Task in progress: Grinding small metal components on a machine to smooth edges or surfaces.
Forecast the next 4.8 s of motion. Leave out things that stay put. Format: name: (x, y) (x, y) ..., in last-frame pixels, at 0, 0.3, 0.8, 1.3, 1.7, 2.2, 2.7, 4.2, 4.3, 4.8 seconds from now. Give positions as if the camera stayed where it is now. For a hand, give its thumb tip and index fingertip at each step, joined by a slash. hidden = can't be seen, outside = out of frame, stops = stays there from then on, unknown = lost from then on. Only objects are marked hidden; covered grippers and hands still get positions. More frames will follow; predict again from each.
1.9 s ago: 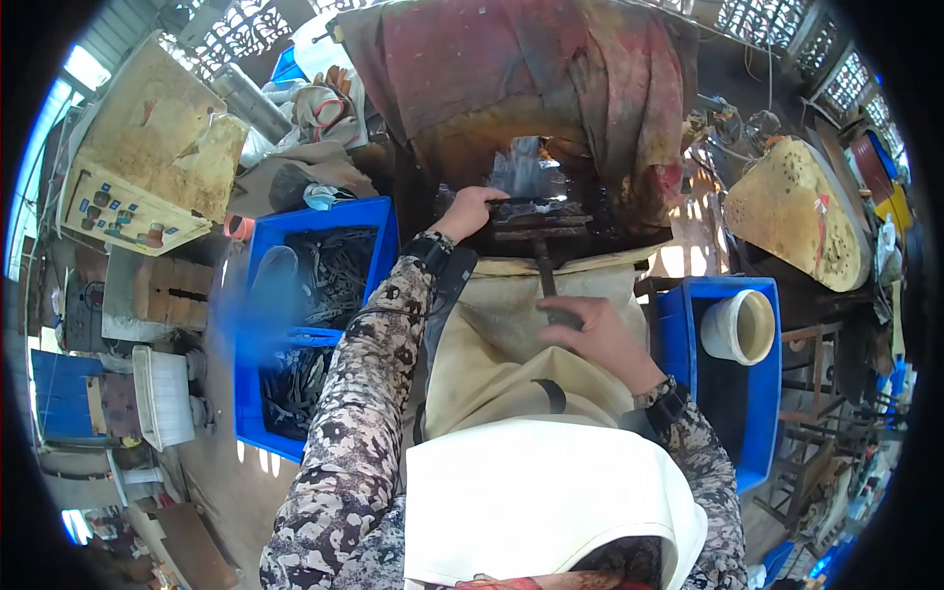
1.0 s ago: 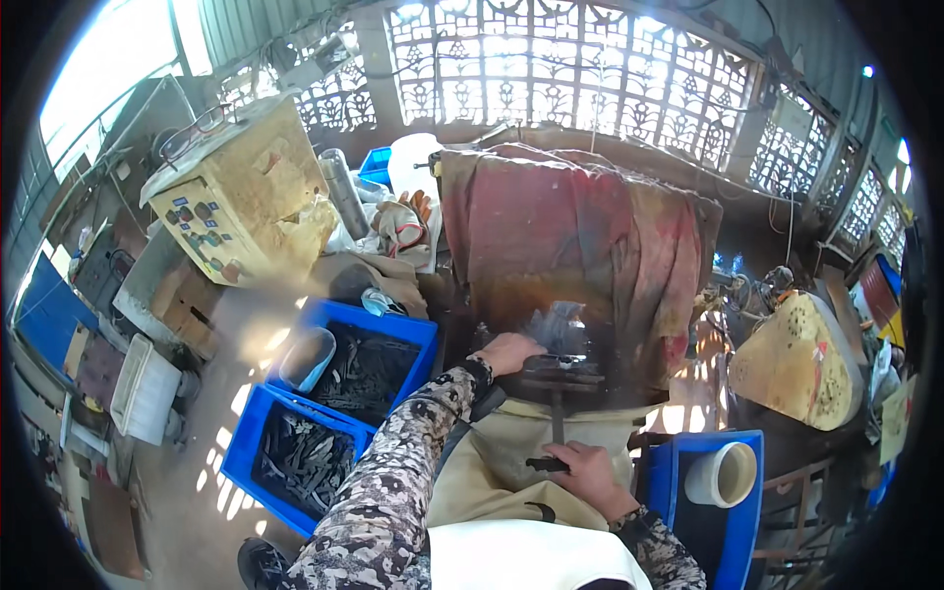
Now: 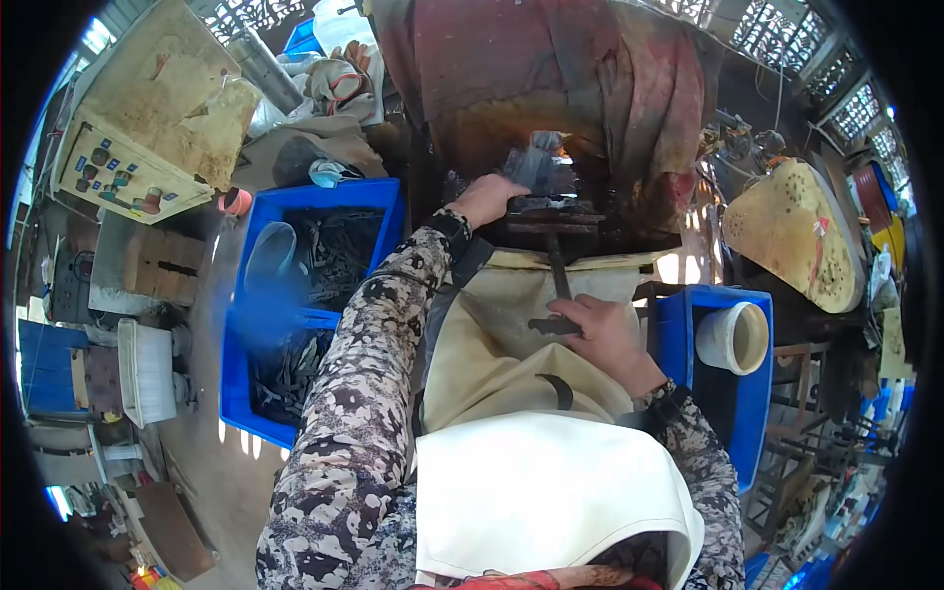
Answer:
hinged metal press plate with lever handle: (555, 246) (558, 244) (556, 137) (549, 129) (557, 122) (551, 134) stops
bundle of dark metal strips: (555, 326) (554, 329) (568, 62) (562, 37) (590, 55) (613, 242) (612, 255) (617, 241) hidden hidden
small flat metal blank: (535, 198) (536, 197) (495, 199) (495, 201) hidden hidden hidden hidden hidden hidden
left hand: (504, 200)/(527, 193) (505, 201)/(526, 195) (488, 211)/(491, 198) (488, 212)/(487, 207) (496, 214)/(494, 210) (486, 206)/(485, 209) (484, 219)/(477, 222) (459, 230)/(456, 224) (449, 278)/(445, 277) (460, 344)/(454, 343)
right hand: (563, 335)/(556, 311) (569, 332)/(559, 307) (551, 81)/(563, 81) (541, 54)/(550, 58) (565, 72)/(574, 75) (608, 264)/(623, 249) (607, 268)/(628, 262) (608, 253)/(623, 247) (602, 253)/(617, 247) (595, 252)/(610, 244)

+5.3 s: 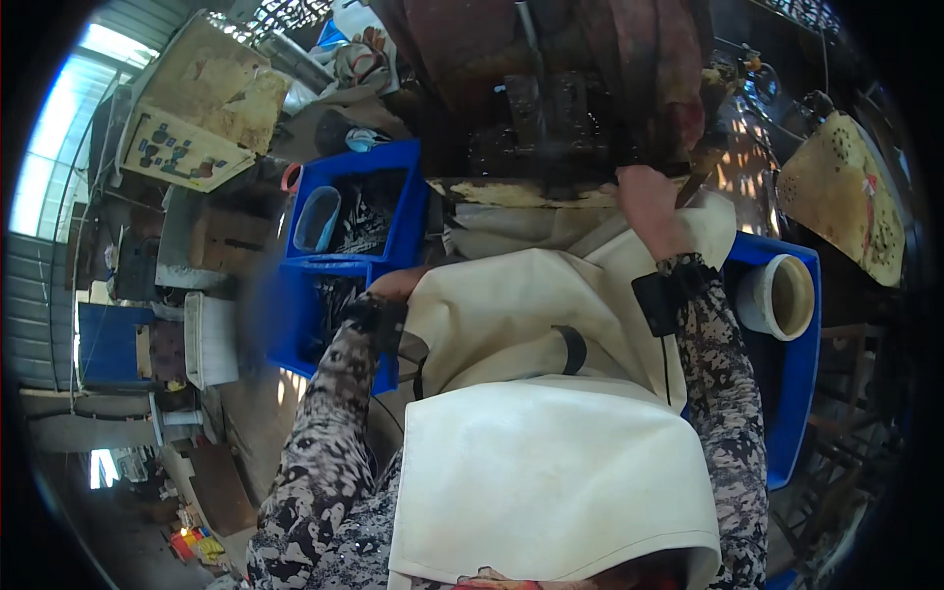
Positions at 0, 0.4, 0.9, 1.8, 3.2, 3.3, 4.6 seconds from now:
bundle of dark metal strips: hidden hidden (614, 208) hidden (723, 211) (719, 208) (655, 106)
left hand: (439, 293)/(456, 284) (463, 367)/(476, 357) (366, 220)/(372, 208) (374, 225)/(373, 208) (427, 187)/(426, 210) (423, 190)/(421, 210) (407, 193)/(409, 192)
right hand: (608, 190)/(624, 181) (589, 280)/(587, 276) (619, 220)/(629, 207) (604, 194)/(614, 181) (712, 215)/(718, 221) (711, 213)/(718, 222) (645, 116)/(646, 121)

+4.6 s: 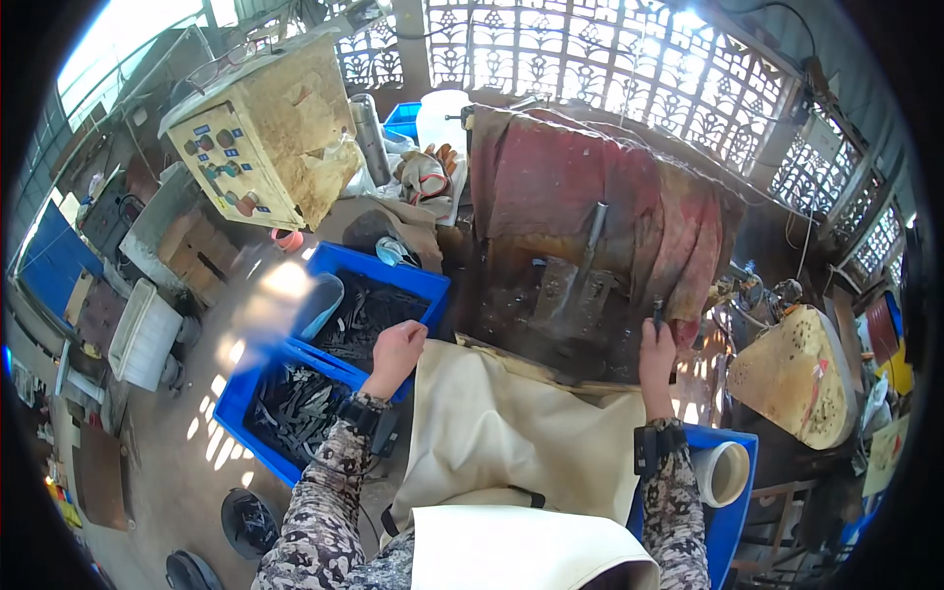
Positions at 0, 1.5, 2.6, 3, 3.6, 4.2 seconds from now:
bundle of dark metal strips: (658, 317) (623, 335) (637, 330) (634, 329) (645, 339) (642, 327)
thin dark metal strip: hidden hidden hidden (369, 361) (327, 440) (330, 424)
left hand: (422, 333)/(422, 331) (370, 333)/(373, 329) (350, 325)/(347, 324) (367, 373)/(364, 373) (333, 448)/(333, 454) (328, 434)/(327, 442)
right hand: (648, 325)/(646, 327) (622, 344)/(633, 350) (620, 335)/(619, 346) (631, 339)/(637, 344) (636, 346)/(640, 352) (632, 339)/(633, 346)

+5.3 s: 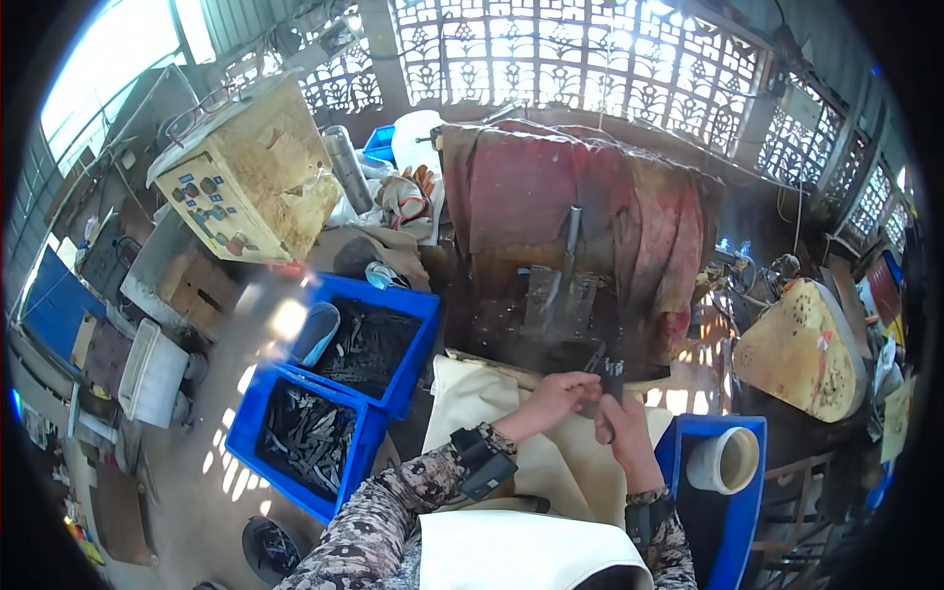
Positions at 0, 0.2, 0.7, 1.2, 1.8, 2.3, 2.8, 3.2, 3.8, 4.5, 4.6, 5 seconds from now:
hinged metal press plate with lever handle: (565, 271) (565, 271) (565, 271) (565, 271) (565, 271) (553, 278) (545, 268) (539, 268) (528, 260) (534, 266) (538, 267) (553, 273)
bundle of dark metal strips: (614, 382) (598, 381) (603, 389) (630, 371) (633, 366) (631, 364) (637, 369) (694, 384) (700, 388) (705, 419) (701, 421) (681, 424)
thin dark metal strip: (594, 360) (585, 374) (580, 334) (573, 294) (554, 188) (563, 177) (549, 172) (546, 176) (530, 165) (535, 172) (539, 175) (555, 186)
left hand: (579, 384)/(595, 376) (574, 393)/(590, 386) (604, 364)/(603, 366) (558, 332)/(571, 310) (551, 214)/(554, 202) (569, 200)/(560, 188) (552, 190)/(543, 181) (548, 194)/(542, 185) (537, 186)/(527, 177) (540, 194)/(531, 189) (545, 198)/(537, 193) (556, 206)/(548, 200)
right hand: (607, 396)/(597, 399) (587, 397)/(584, 385) (599, 400)/(608, 377) (618, 399)/(617, 401) (626, 385)/(631, 380) (625, 386)/(630, 386) (629, 385)/(632, 390) (679, 397)/(671, 398) (689, 404)/(683, 406) (697, 427)/(687, 425) (693, 429)/(684, 427) (674, 428)/(665, 430)

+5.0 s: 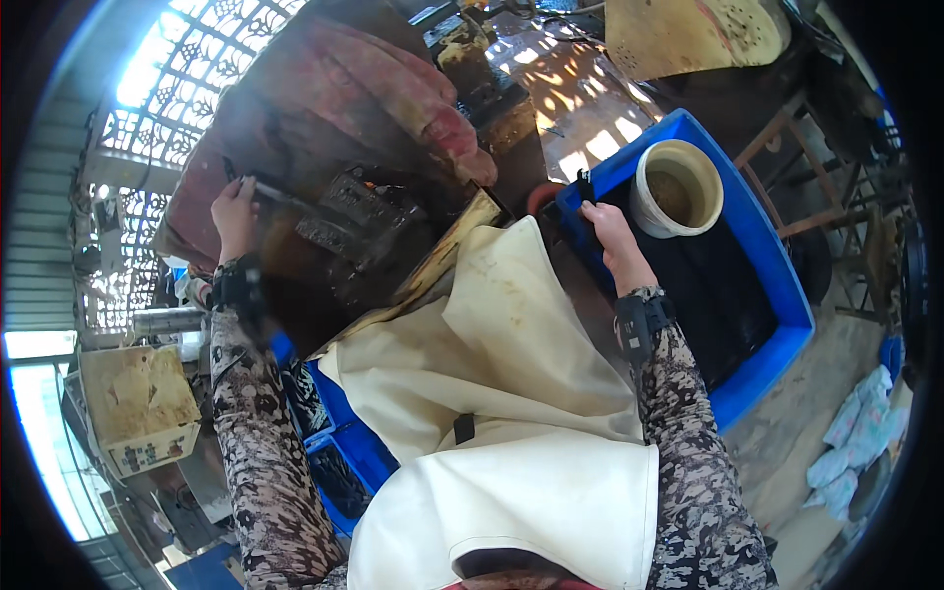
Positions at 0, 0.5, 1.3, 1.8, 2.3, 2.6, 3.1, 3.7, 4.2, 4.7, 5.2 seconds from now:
hinged metal press plate with lever handle: (314, 211) (313, 210) (326, 286) (360, 306) (357, 314) (356, 315) (356, 315) (356, 315) (357, 309) (360, 317) (352, 197)
bundle of dark metal strips: (586, 189) (593, 185) (494, 268) (416, 333) (418, 334) (402, 309) (371, 262) (465, 220) (411, 345) (408, 375) (301, 127)
thin dark metal strip: (230, 170) (238, 164) (333, 293) (300, 265) (315, 268) (326, 271) (349, 277) (324, 258) (358, 243) (348, 264) hidden
long curved dark metal strip: hidden hidden hidden hidden hidden hidden (400, 202) (495, 185) (579, 214) stops
left hand: (246, 180)/(244, 179) (261, 173)/(260, 173) (367, 321)/(342, 298) (324, 296)/(306, 273) (355, 276)/(359, 273) (328, 284)/(330, 286) (359, 302)/(352, 282) (329, 284)/(327, 265) (342, 268)/(351, 246) (334, 289)/(343, 267) (320, 429)/(317, 423)
right hand: (581, 200)/(575, 209) (601, 189)/(589, 197) (375, 302)/(350, 282) (426, 336)/(400, 325) (433, 336)/(403, 324) (376, 272)/(372, 262) (362, 246)/(372, 243) (455, 195)/(456, 191) (409, 367)/(398, 337) (422, 375)/(398, 364) (312, 141)/(296, 136)

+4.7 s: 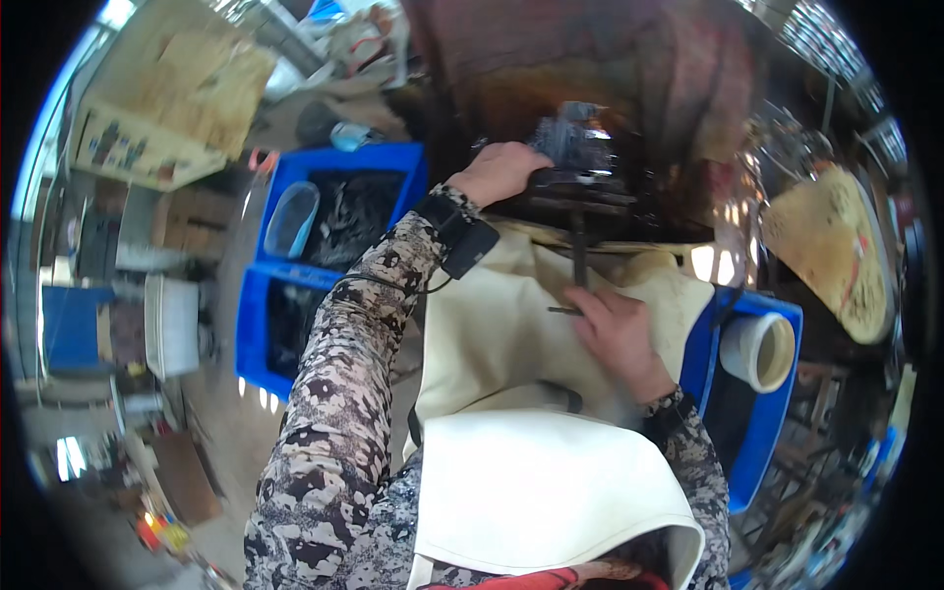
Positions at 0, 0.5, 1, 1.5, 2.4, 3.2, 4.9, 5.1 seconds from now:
hinged metal press plate with lever handle: (578, 229) (592, 127) (615, 99) (592, 95) stops
bundle of dark metal strips: (566, 310) (639, 52) (634, 14) (620, 14) (625, 177) (624, 192) (635, 177) (610, 176)
handful of flat metal blanks: hidden hidden hidden hidden (443, 199) (576, 169) (545, 139) (545, 143)
left hand: (523, 172)/(547, 165) (338, 264)/(339, 256) (356, 302)/(351, 310) (353, 309)/(353, 307) (447, 202)/(442, 187) (556, 176)/(567, 169) (530, 165)/(532, 144) (532, 167)/(535, 147)
right hand: (575, 320)/(573, 295) (634, 67)/(623, 49) (633, 29)/(622, 16) (614, 24)/(627, 18) (609, 192)/(606, 192) (600, 207)/(594, 203) (616, 195)/(620, 177) (605, 197)/(610, 178)

